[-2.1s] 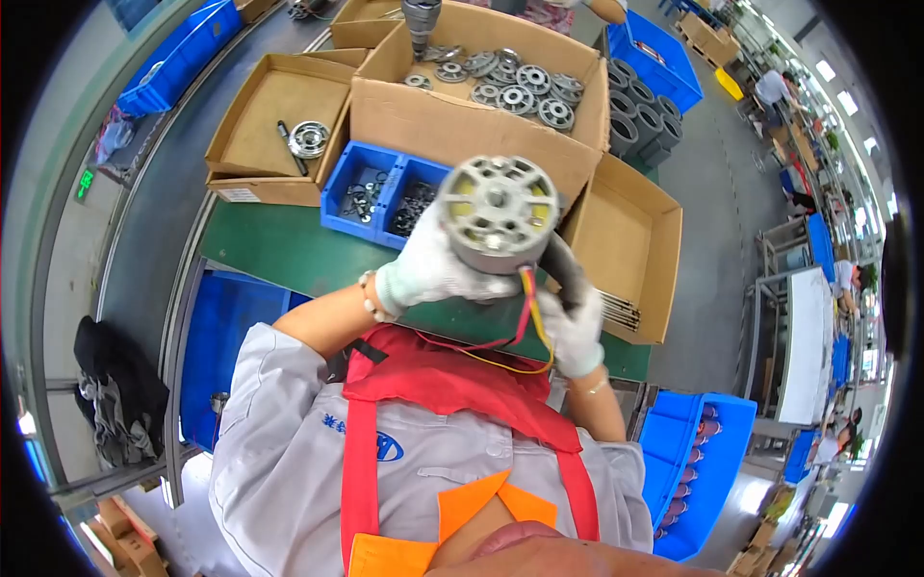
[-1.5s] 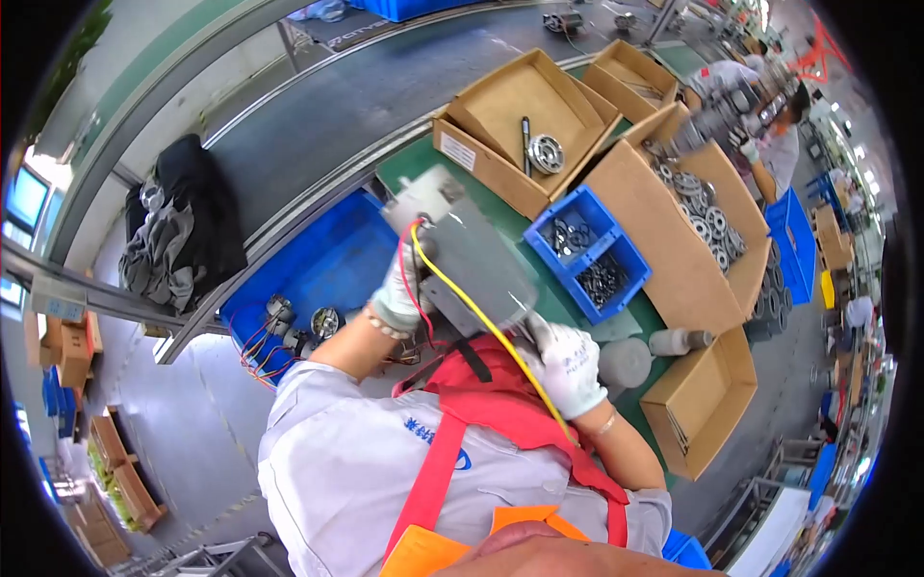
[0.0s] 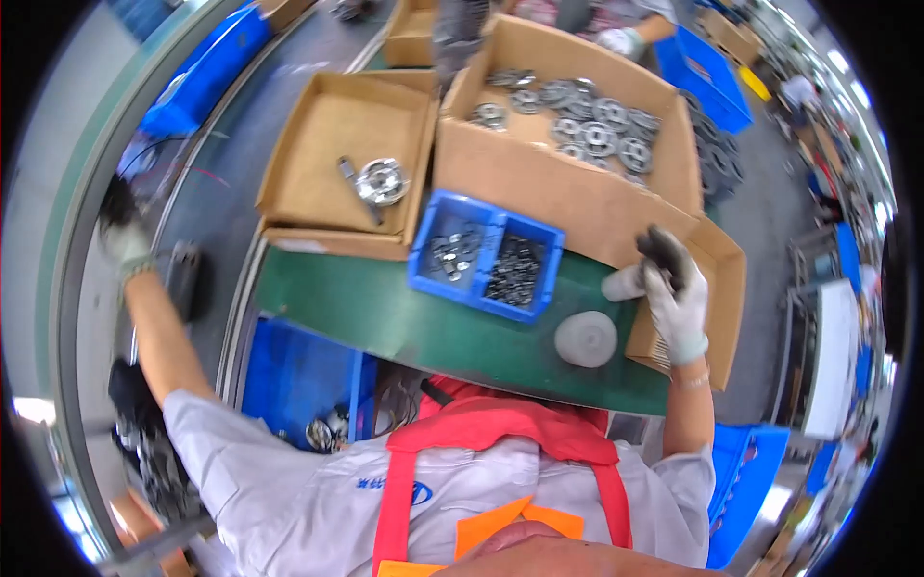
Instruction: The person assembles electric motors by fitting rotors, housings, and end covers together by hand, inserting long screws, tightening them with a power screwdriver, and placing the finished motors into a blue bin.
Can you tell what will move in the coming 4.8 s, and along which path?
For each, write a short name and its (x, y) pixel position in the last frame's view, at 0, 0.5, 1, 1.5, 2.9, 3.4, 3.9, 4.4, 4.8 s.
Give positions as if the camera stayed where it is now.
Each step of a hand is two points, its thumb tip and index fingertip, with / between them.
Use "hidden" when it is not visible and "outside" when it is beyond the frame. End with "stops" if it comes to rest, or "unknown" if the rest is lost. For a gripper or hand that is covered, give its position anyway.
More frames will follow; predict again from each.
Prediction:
round silver end cover: hidden hidden (609, 137) (584, 352) (496, 282) (569, 324) (571, 324) (587, 329) (586, 338)
copper-wound rotor: hidden hidden hidden hidden hidden hidden (798, 451) (682, 371) (631, 329)
left hand: (126, 198)/(121, 184) (225, 296)/(218, 294) (365, 273)/(369, 259) (467, 260)/(473, 245) (431, 219)/(438, 203) (588, 336)/(604, 327) (597, 364)/(602, 304) (590, 359)/(603, 298) (588, 357)/(600, 296)
right hand: (650, 267)/(653, 231) (604, 147)/(612, 126) (608, 137)/(611, 122) (584, 376)/(593, 349) (752, 451)/(747, 454) (753, 442)/(744, 448) (805, 453)/(805, 435) (641, 384)/(679, 340) (595, 346)/(618, 302)

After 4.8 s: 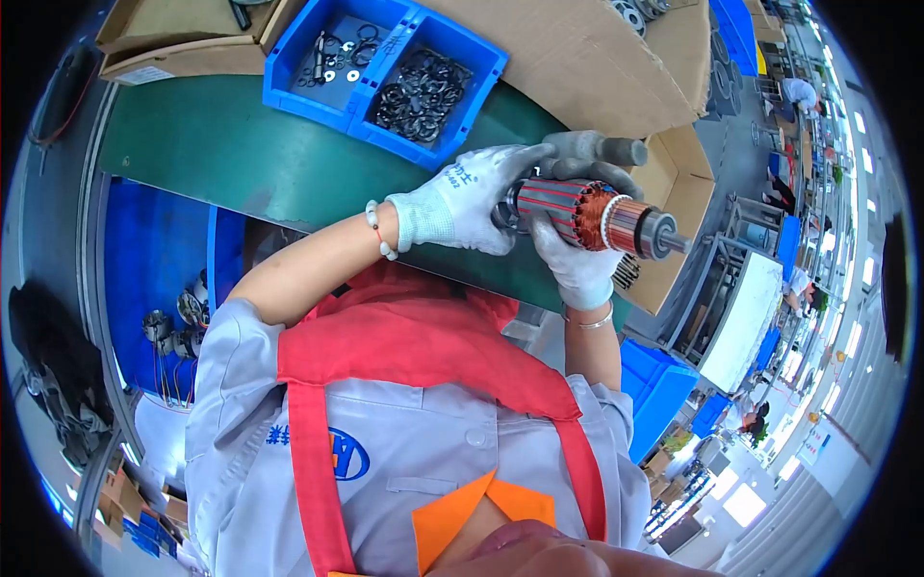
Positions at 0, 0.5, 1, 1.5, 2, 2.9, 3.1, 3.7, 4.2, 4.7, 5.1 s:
round silver end cover: (508, 206) (511, 199) (509, 211) (526, 215) (509, 210) (509, 210) (509, 210) (509, 210) (509, 210) hidden hidden
copper-wound rotor: (589, 216) (593, 214) (606, 245) stops
bottle-shaped gray guide sleeve: (592, 151) (592, 151) (756, 254) (696, 268) (696, 268) (696, 268) (696, 268) (696, 268) hidden hidden hidden
gray cylindrical motor housing: hidden hidden hidden hidden (694, 82) (611, 366) (562, 325) (549, 350) hidden (752, 311) (611, 253)
left hand: (511, 236)/(547, 155) (519, 248)/(529, 156) (531, 264)/(545, 167) (528, 265)/(549, 190) (438, 230)/(447, 185) (513, 379)/(566, 318) (522, 367)/(563, 277) (515, 394)/(562, 295) unknown
right hand: (527, 224)/(577, 171) (648, 199)/(640, 167) (779, 266)/(796, 237) (751, 206)/(767, 174) (691, 111)/(693, 100) (600, 410)/(622, 384) (542, 359)/(558, 340) (621, 266)/(634, 258) (621, 304)/(687, 225) (774, 391)/(845, 358) (687, 317)/(761, 272)

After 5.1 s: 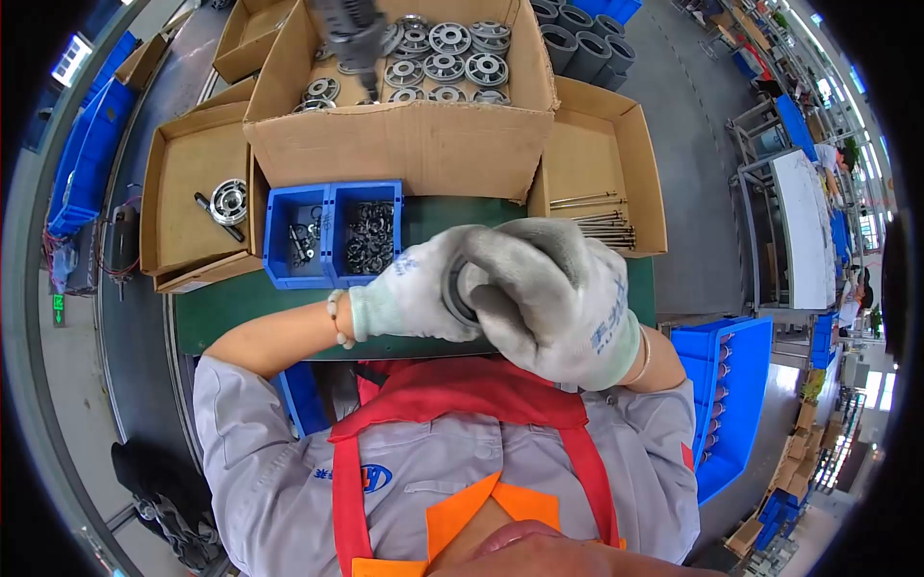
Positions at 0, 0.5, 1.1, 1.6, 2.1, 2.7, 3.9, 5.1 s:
end cover with red and yellow wires: hidden hidden hidden hidden hidden (294, 439) (578, 348) hidden
left hand: (474, 337)/(489, 236) (451, 352)/(434, 249) (449, 288)/(443, 252) (466, 301)/(449, 255) (427, 348)/(397, 288) (294, 426)/(291, 428) (376, 285)/(373, 272) (382, 257)/(379, 235)
right hand: (469, 309)/(462, 249) (500, 187)/(501, 163) (474, 317)/(485, 229) (481, 317)/(475, 235) (546, 320)/(541, 282) (477, 370)/(457, 360) (557, 379)/(605, 312) (535, 307)/(572, 259)

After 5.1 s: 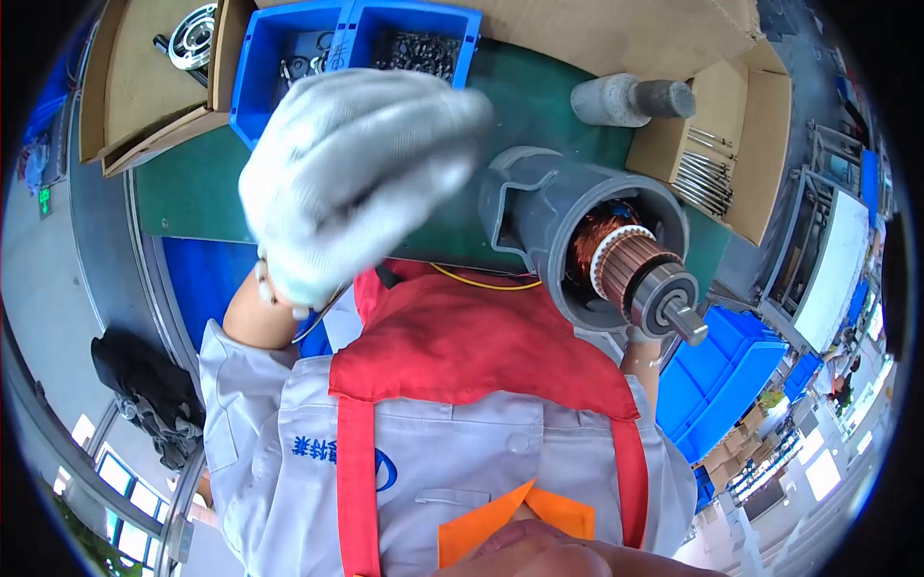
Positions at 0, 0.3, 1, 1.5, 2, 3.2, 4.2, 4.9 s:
gray cylindrical motor housing: (585, 235) (583, 234) (579, 232) (577, 242) (578, 239) (643, 341) (595, 361) hidden
end cover with red and yellow wires: hidden hidden hidden hidden hidden (738, 256) (647, 259) (656, 273)
left hand: (451, 162)/(457, 116) (645, 371)/(704, 364) (529, 267)/(507, 126) (523, 237)/(519, 143) (535, 245)/(538, 152) (636, 361)/(702, 276) (608, 417)/(730, 242) (651, 387)/(708, 282)
right hand: (612, 248)/(680, 213) (638, 262)/(693, 231) (578, 264)/(651, 145) (608, 377)/(663, 226) (605, 314)/(614, 131) (687, 371)/(819, 268) (600, 372)/(756, 287) (565, 309)/(727, 244)

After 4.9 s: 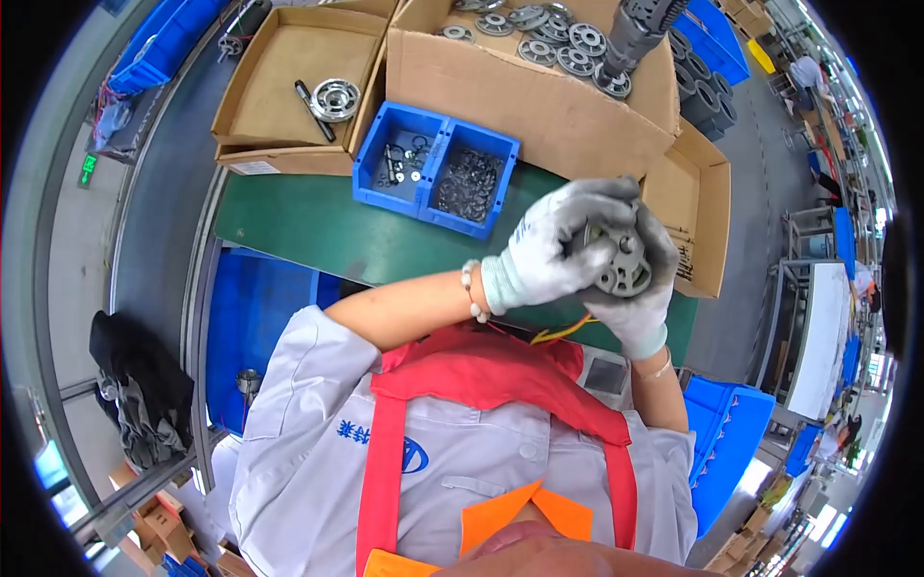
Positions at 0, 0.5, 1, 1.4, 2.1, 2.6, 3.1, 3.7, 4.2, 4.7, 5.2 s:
gray cylindrical motor housing: hidden hidden (613, 254) (611, 243) (570, 271) (570, 271) (570, 271) (570, 271) hidden hidden hidden
end cover with red and yellow wires: (616, 257) (600, 248) (579, 246) (587, 249) (597, 250) (597, 250) (597, 250) (597, 250) (597, 250) (604, 245) (594, 250)
long steel screw: hidden hidden (665, 223) (650, 207) (776, 231) (814, 221) (685, 102) (685, 151) (584, 82) (568, 206) (466, 205)
long steel screw: hidden hidden (669, 230) (654, 213) (780, 248) (823, 233) (779, 260) (726, 259) (729, 287) (669, 239) (749, 311)
left hand: (612, 253)/(625, 213) (605, 238)/(623, 210) (584, 325)/(632, 192) (578, 319)/(626, 177) (742, 253)/(762, 215) (766, 234)/(730, 262) (692, 122)/(678, 140) (688, 194)/(669, 194) (608, 135)/(626, 148) (574, 294)/(564, 171) (520, 239)/(522, 194)
right hand: (569, 281)/(636, 210) (569, 295)/(643, 212) (699, 221)/(696, 213) (673, 229)/(667, 223) (751, 243)/(751, 227) (770, 265)/(756, 237) (781, 256)/(773, 238) (742, 263)/(736, 245) (689, 289)/(699, 266) (605, 315)/(666, 196) (770, 333)/(744, 305)

